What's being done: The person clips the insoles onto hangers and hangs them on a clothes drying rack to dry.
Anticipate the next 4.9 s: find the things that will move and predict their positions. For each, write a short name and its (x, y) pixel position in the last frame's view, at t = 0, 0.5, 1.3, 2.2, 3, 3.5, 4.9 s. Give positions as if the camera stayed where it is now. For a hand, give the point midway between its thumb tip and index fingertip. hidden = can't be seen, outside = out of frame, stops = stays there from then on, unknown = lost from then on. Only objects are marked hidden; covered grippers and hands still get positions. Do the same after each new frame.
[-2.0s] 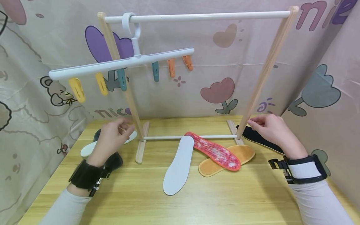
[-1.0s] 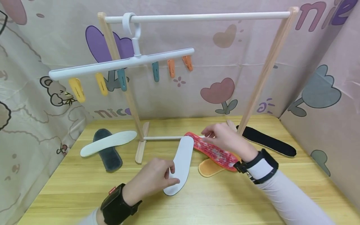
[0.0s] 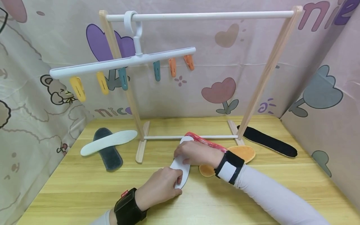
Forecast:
white insole with dark edge: (180, 166) (180, 166) (180, 165) (174, 151) (172, 139) (169, 136) (149, 136)
left hand: (182, 193) (180, 193) (176, 190) (164, 170) (161, 157) (158, 146) (138, 131)
right hand: (181, 163) (180, 164) (181, 162) (181, 145) (181, 138) (178, 137) (160, 141)

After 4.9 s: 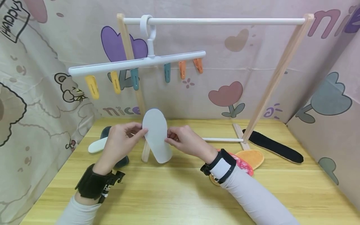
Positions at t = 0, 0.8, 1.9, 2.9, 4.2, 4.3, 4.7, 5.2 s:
white insole with dark edge: (157, 136) (143, 138) (128, 138) (119, 137) (109, 136) stops
left hand: (147, 131) (133, 130) (117, 130) (106, 128) (93, 126) stops
right hand: (168, 141) (155, 137) (130, 123) (112, 107) (98, 87) (96, 86) (89, 81) (87, 79)

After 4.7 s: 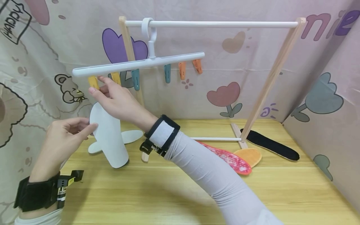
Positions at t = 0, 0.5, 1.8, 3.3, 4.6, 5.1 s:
right hand: (92, 81) (90, 80) (91, 83) (91, 86) (94, 87) (100, 93)

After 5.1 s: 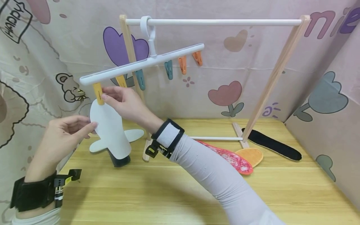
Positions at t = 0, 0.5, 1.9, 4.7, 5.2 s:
right hand: (100, 93) (110, 100) (130, 131) (130, 152) (129, 152)

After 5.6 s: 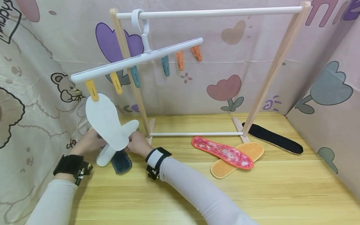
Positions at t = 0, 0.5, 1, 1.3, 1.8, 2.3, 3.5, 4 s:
pale mint-white insole: (118, 143) (118, 146) (120, 148) (123, 150) (125, 153) (129, 156) (139, 164) (145, 165)
right hand: (127, 149) (128, 146) (131, 145) (132, 147) (133, 148) (135, 151) (146, 160) (152, 161)

